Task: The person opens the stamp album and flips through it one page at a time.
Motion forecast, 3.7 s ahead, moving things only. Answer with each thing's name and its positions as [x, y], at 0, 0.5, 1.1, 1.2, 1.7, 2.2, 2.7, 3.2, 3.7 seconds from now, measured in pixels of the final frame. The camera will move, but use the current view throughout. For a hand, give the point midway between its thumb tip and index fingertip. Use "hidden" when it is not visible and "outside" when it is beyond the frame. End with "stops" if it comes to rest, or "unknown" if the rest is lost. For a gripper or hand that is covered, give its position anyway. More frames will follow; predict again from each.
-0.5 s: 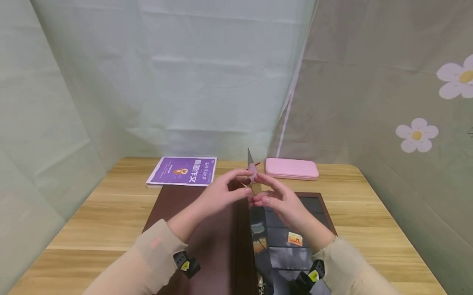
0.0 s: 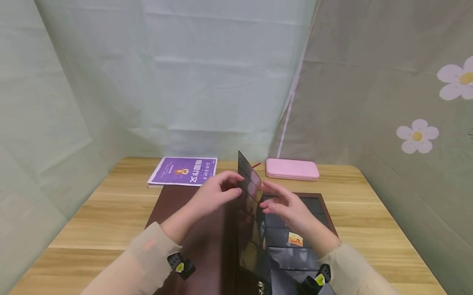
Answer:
left hand: [235, 185] [221, 191] [205, 201] [203, 202] [201, 204] [198, 208] [198, 202] [212, 192] [204, 185]
right hand: [258, 194] [269, 202] [279, 209] [280, 210] [288, 220] [295, 230] [296, 233] stops

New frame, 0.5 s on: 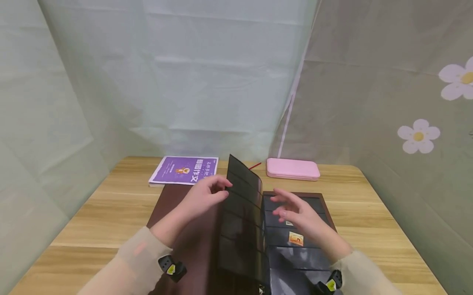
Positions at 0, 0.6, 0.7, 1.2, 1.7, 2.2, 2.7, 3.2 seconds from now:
left hand: [221, 190] [205, 200] [203, 201] [201, 203] [198, 207] [199, 201] [213, 191] [205, 184]
right hand: [269, 202] [279, 209] [281, 210] [289, 220] [295, 230] [296, 232] stops

